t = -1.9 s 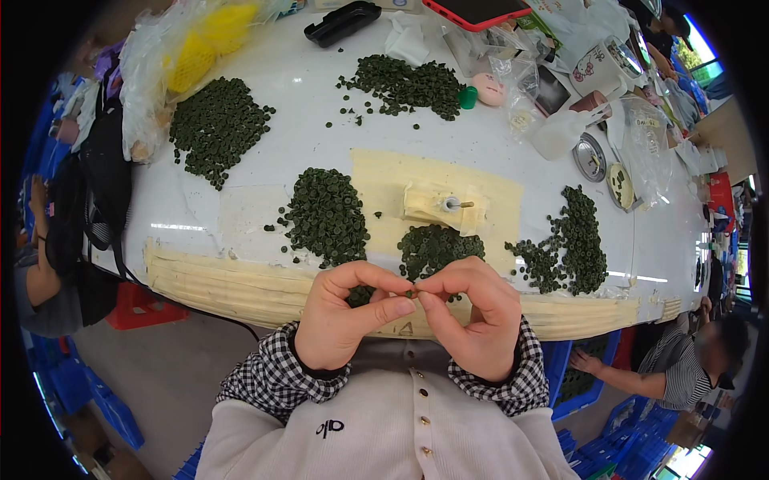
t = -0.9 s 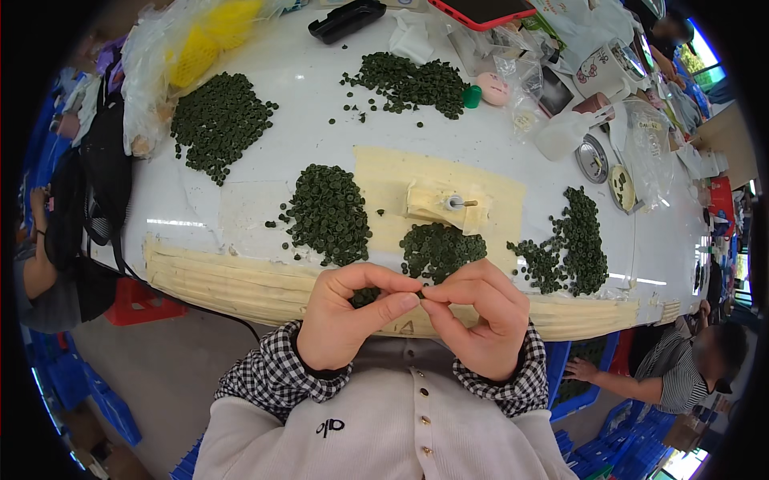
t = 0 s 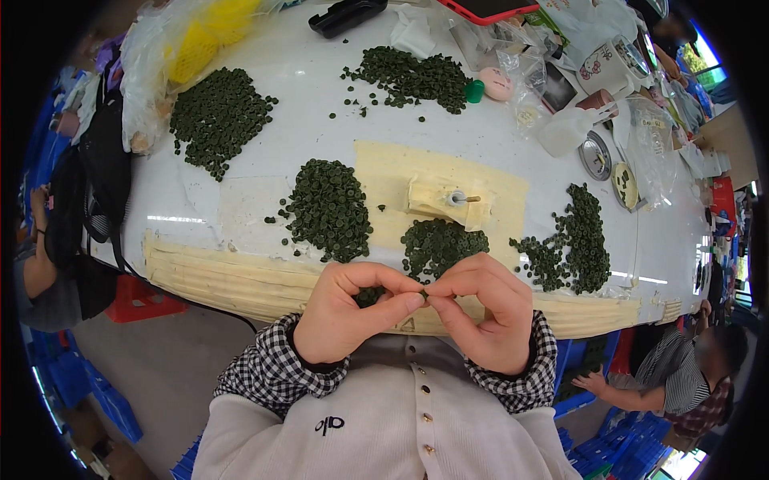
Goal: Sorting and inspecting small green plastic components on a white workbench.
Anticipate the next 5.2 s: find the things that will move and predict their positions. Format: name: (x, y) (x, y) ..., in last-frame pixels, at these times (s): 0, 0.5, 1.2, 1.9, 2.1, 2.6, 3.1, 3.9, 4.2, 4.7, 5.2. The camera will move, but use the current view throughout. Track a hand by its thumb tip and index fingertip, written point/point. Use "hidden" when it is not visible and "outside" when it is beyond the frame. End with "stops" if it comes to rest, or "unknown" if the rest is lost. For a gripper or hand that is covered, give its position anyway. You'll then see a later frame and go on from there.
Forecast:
handful of small green plastic components: (369, 295) (366, 297) (328, 289) (369, 312) (369, 310) (378, 317) hidden hidden hidden (373, 298) (373, 299)
small green plastic cap: hidden hidden hidden hidden hidden hidden (408, 287) (410, 291) (412, 292) (421, 300) (421, 304)
left hand: (412, 302)/(419, 294) (411, 303)/(416, 296) (335, 247)/(352, 239) (377, 256)/(413, 273) (373, 264)/(410, 284) (395, 278)/(423, 292) (393, 277)/(424, 280) (395, 289)/(409, 282) (395, 293)/(417, 277) (406, 304)/(411, 293) (411, 305)/(414, 294)
right hand: (438, 298)/(439, 287) (434, 302)/(434, 290) (438, 277)/(444, 270) (451, 285)/(454, 276) (452, 282)/(450, 270) (456, 277)/(461, 273) (448, 290)/(452, 282) (445, 300)/(439, 286) (442, 302)/(443, 293) (434, 301)/(441, 292) (428, 314)/(435, 303)

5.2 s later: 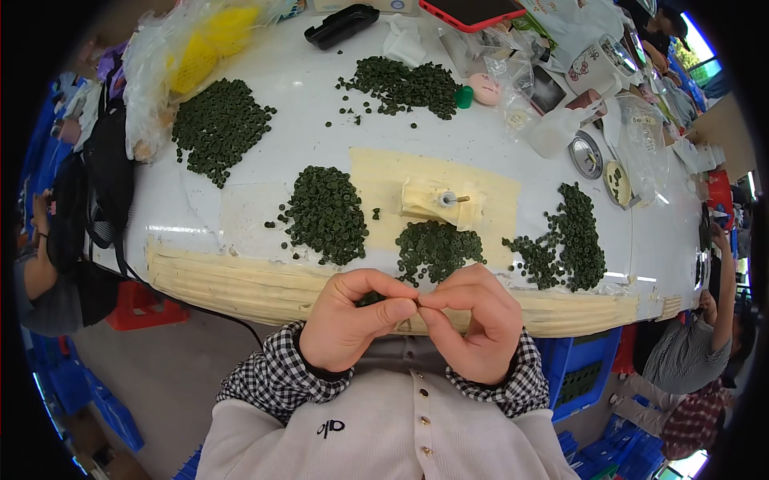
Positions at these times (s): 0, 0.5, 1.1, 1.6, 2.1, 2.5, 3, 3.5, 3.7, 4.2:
handful of small green plastic components: (370, 299) (373, 307) (368, 309) (320, 283) (302, 265) (304, 267) (306, 270) (309, 269) (306, 269) hidden
small green plastic cap: (417, 302) (422, 308) (418, 307) (344, 239) (323, 217) (323, 222) (326, 224) (329, 221) (327, 222) hidden
left hand: (407, 304)/(409, 294) (413, 313)/(421, 309) (409, 311)/(412, 307) (328, 245)/(346, 246) (308, 225)/(327, 225) (307, 230)/(331, 228) stops
right hand: (424, 312)/(429, 301) (435, 315)/(434, 304) (429, 311)/(431, 303) outside (704, 402)/(731, 377) (720, 327)/(741, 294) (728, 320)/(750, 283) (726, 322)/(753, 277) unknown

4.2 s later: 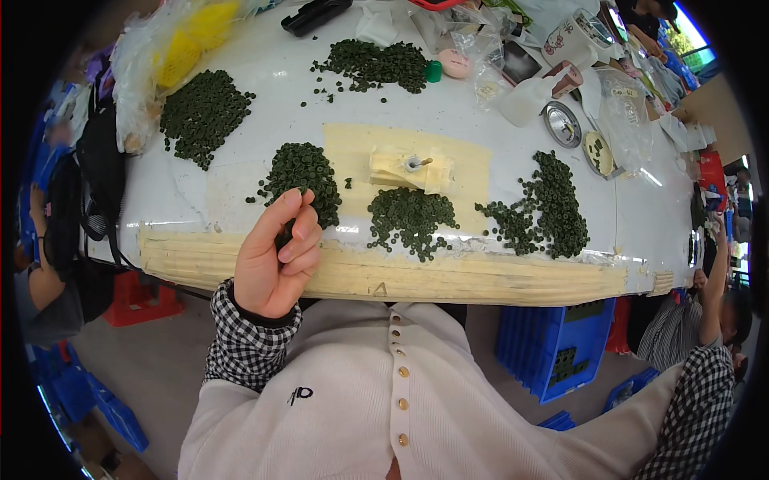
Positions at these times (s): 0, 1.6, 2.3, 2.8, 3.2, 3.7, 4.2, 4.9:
handful of small green plastic components: hidden hidden (323, 246) (352, 270) (354, 270) (342, 285) (335, 279) (318, 247)

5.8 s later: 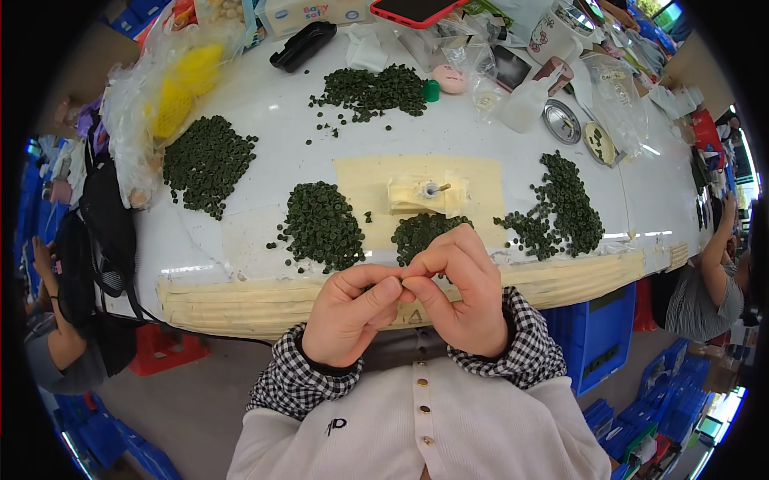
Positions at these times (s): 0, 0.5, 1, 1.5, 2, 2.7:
small green plastic cap: (400, 281) (395, 275) (397, 282) (405, 284) (414, 300) (411, 285)
left hand: (387, 282)/(406, 274) (382, 273)/(403, 269) (384, 282)/(399, 279) (391, 285)/(402, 280) (402, 302)/(406, 291) (401, 288)/(405, 287)
right hand: (409, 282)/(416, 270) (408, 290)/(409, 274) (414, 296)/(410, 282) (426, 292)/(410, 277) (422, 306)/(423, 294) (420, 291)/(423, 277)

